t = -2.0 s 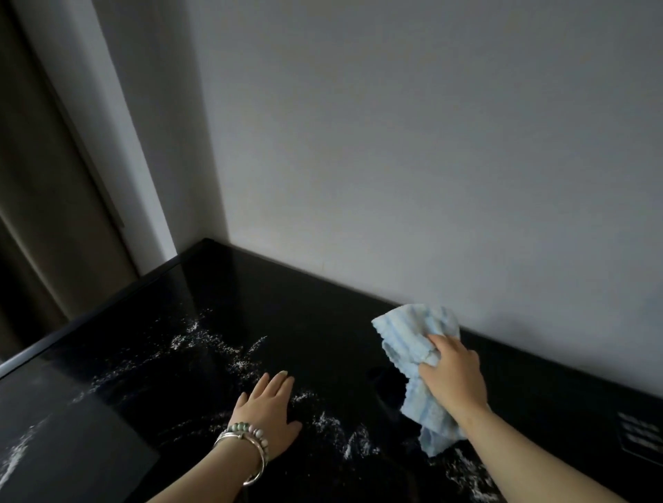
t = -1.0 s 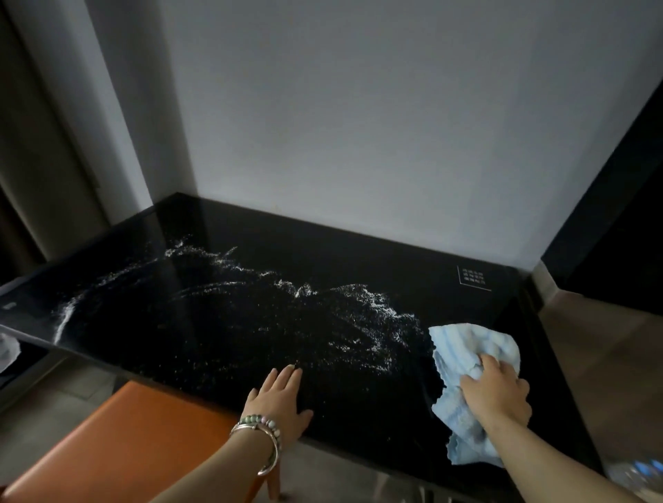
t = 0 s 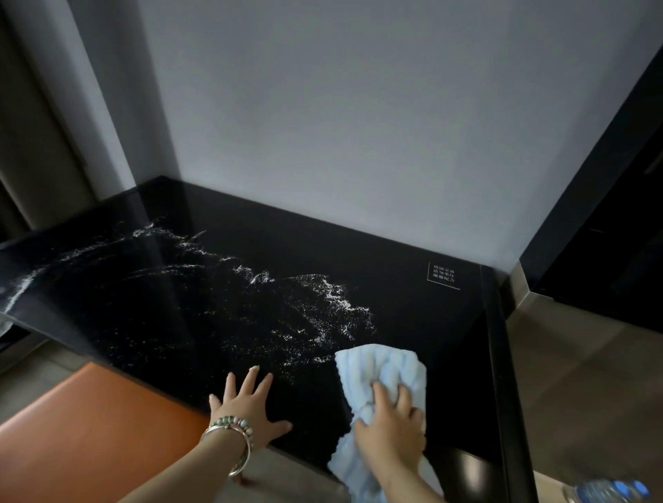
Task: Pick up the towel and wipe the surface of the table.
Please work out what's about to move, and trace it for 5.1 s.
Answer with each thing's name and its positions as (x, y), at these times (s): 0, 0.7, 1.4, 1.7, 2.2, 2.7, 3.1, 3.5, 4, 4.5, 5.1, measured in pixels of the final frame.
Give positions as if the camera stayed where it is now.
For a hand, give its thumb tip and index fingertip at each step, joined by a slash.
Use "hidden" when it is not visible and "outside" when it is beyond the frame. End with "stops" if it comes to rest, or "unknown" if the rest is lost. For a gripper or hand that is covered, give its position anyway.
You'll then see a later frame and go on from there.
light blue striped towel: (379, 404) (340, 422) (411, 398) (405, 407) (329, 400) (258, 393) (324, 395) (387, 344) (307, 344) (368, 323) (362, 323)
left hand: (292, 417)/(269, 364) (275, 426)/(275, 379) (276, 430)/(276, 383) (260, 442)/(276, 389) (214, 411)/(231, 368) (200, 398)/(216, 360) (213, 381)/(218, 343) (214, 373)/(214, 334) (209, 373)/(207, 338) (220, 368)/(210, 330) (232, 370)/(216, 324)
right hand: (356, 410)/(371, 376) (334, 432)/(344, 389) (390, 429)/(407, 397) (365, 437)/(392, 403) (305, 440)/(332, 378) (252, 392)/(270, 381) (295, 399)/(318, 378) (374, 350)/(402, 339) (302, 355)/(304, 336) (363, 331)/(381, 319) (358, 331)/(364, 312)

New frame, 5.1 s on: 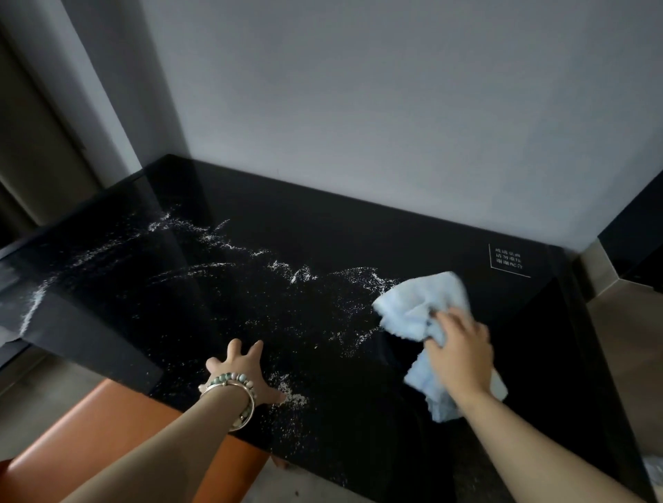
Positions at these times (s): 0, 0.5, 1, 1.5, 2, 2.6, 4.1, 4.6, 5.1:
light blue striped towel: (432, 332) (374, 342) (386, 339) (475, 310) (404, 319) (438, 346) (377, 376) (263, 397) (115, 414)
left hand: (288, 394)/(260, 337) (287, 394)/(260, 337) (288, 394)/(260, 337) (288, 393)/(261, 336) (287, 393)/(260, 335) (287, 391)/(261, 342) (233, 388)/(238, 358) (117, 422)/(136, 382) (49, 404)/(71, 378)
right hand: (429, 342)/(434, 318) (367, 343)/(363, 318) (379, 339)/(376, 325) (451, 315)/(479, 295) (399, 323)/(401, 300) (425, 345)/(436, 324) (353, 368)/(378, 338) (237, 390)/(268, 351) (100, 403)/(120, 360)

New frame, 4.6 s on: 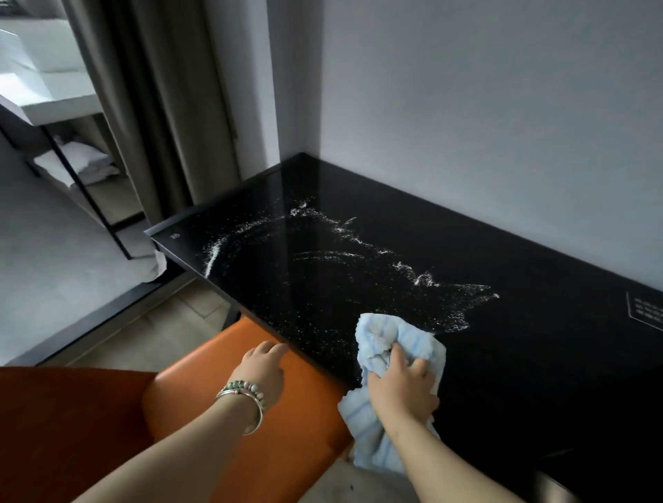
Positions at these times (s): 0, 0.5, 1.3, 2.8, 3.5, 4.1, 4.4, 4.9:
light blue striped towel: (392, 375) (280, 354) (368, 330) (469, 348) (432, 351) (463, 338) (468, 341) (508, 323)
left hand: (276, 361)/(287, 334) (234, 332)/(244, 318) (288, 306)/(297, 289) (383, 344)/(356, 304) (377, 350)/(357, 308) (370, 334)/(358, 301) (383, 334)/(362, 301) (378, 334)/(362, 302)
right hand: (372, 364)/(397, 338) (275, 341)/(284, 313) (360, 323)/(366, 296) (456, 337)/(453, 310) (434, 339)/(426, 313) (441, 333)/(462, 296) (455, 346)/(470, 315) (510, 330)/(522, 316)

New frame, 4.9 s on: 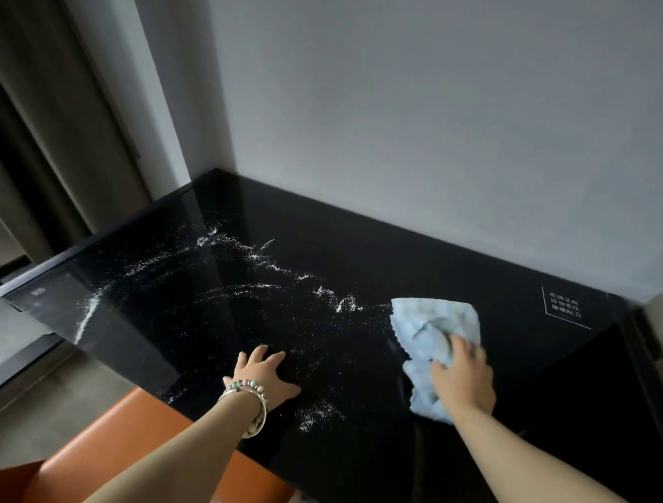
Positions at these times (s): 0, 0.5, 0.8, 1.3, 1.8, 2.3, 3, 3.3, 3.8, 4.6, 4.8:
light blue striped towel: (436, 347) (444, 328) (393, 329) (369, 333) (488, 323) (426, 286) (424, 289) (444, 283) (346, 287) (351, 335) (393, 319)
left hand: (299, 383)/(283, 344) (289, 387)/(283, 346) (286, 392)/(283, 347) (276, 398)/(282, 348) (278, 402)/(284, 349) (269, 395)/(282, 347) (277, 398)/(284, 347) stops
right hand: (437, 356)/(450, 338) (429, 336)/(439, 313) (411, 333)/(403, 305) (380, 341)/(368, 318) (472, 337)/(502, 318) (418, 296)/(430, 275) (426, 299)/(435, 286) (426, 293)/(456, 276) (353, 300)/(348, 283) (339, 341)/(351, 327) (389, 312)/(396, 287)

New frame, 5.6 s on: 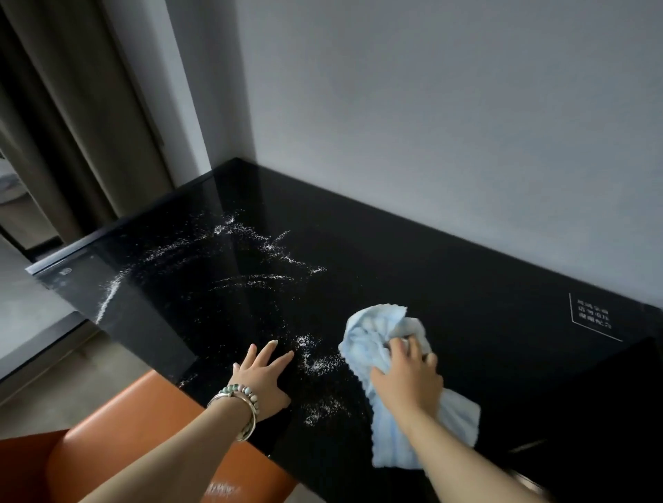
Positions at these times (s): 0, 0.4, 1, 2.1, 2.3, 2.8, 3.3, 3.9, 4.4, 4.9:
light blue striped towel: (396, 375) (426, 383) (423, 403) (373, 405) (304, 402) (294, 405) (272, 396) (245, 396) (249, 380) (246, 383)
left hand: (287, 393)/(293, 344) (265, 394)/(272, 346) (260, 407)/(267, 357) (230, 396)/(236, 352) (216, 393)/(217, 350) (177, 393)/(189, 348) (180, 367)/(196, 331) (294, 399)/(270, 340) (299, 384)/(275, 325) (276, 366)/(275, 334)
right hand: (377, 360)/(391, 340) (405, 362)/(422, 330) (404, 376)/(424, 353) (353, 382)/(373, 353) (282, 386)/(296, 351) (271, 393)/(287, 354) (247, 388)/(260, 346) (336, 378)/(337, 358) (385, 369)/(386, 345) (379, 371)/(384, 345)

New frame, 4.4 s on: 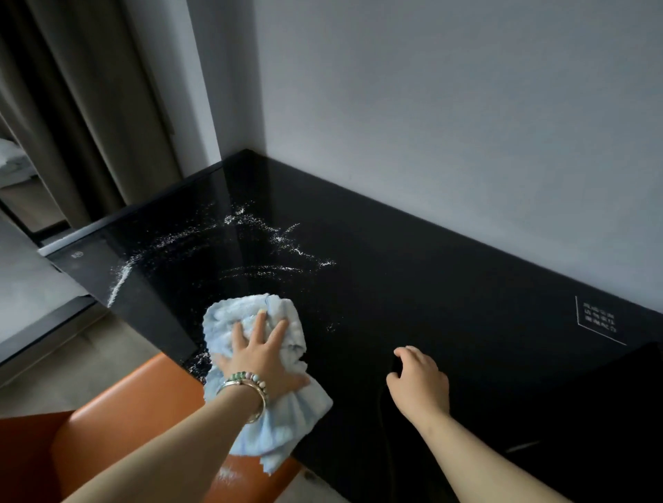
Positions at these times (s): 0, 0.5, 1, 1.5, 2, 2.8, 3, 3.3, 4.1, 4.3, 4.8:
light blue striped towel: (261, 368) (258, 370) (317, 365) (302, 374) (304, 376) (415, 362) (418, 378) (336, 349) (394, 396) (402, 399) (601, 477)
left hand: (310, 373)/(286, 315) (288, 356)/(287, 324) (347, 355)/(349, 319) (336, 367)/(333, 326) (332, 367)/(337, 326) (443, 363)/(450, 312) (457, 393)/(466, 349) (362, 332)/(371, 301) (420, 383)/(441, 348) (427, 390)/(436, 347) (650, 490)/(647, 430)
right hand: (394, 363)/(395, 339) (388, 364)/(393, 340) (394, 375)/(391, 345) (394, 378)/(394, 346) (412, 369)/(402, 341) (494, 386)/(502, 362) (507, 403)/(511, 376) (483, 400)/(488, 376) (522, 440)/(525, 416) (527, 438)/(531, 415) outside

